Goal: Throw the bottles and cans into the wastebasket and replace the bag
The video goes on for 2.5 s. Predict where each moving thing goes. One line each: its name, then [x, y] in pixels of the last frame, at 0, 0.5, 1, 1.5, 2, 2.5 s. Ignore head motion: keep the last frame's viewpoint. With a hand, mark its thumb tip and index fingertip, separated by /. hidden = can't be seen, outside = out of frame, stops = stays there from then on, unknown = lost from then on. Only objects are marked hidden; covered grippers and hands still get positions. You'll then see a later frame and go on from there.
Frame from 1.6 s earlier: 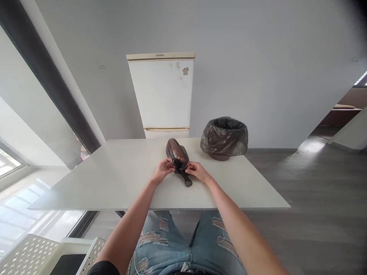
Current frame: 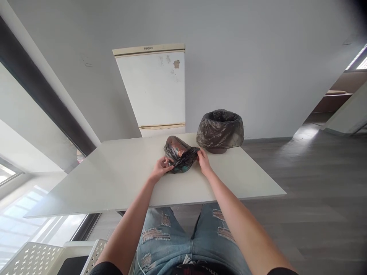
left hand: [174, 166]/[168, 166] [170, 161]/[170, 162] [159, 157]/[158, 157] [149, 156]/[150, 156] [158, 158]/[152, 157] [152, 163]/[147, 150]
right hand: [198, 149]/[196, 151] [189, 157]/[189, 150] [187, 160]/[186, 150] [196, 154]/[200, 144] [200, 155]/[198, 150] [206, 158]/[206, 149]

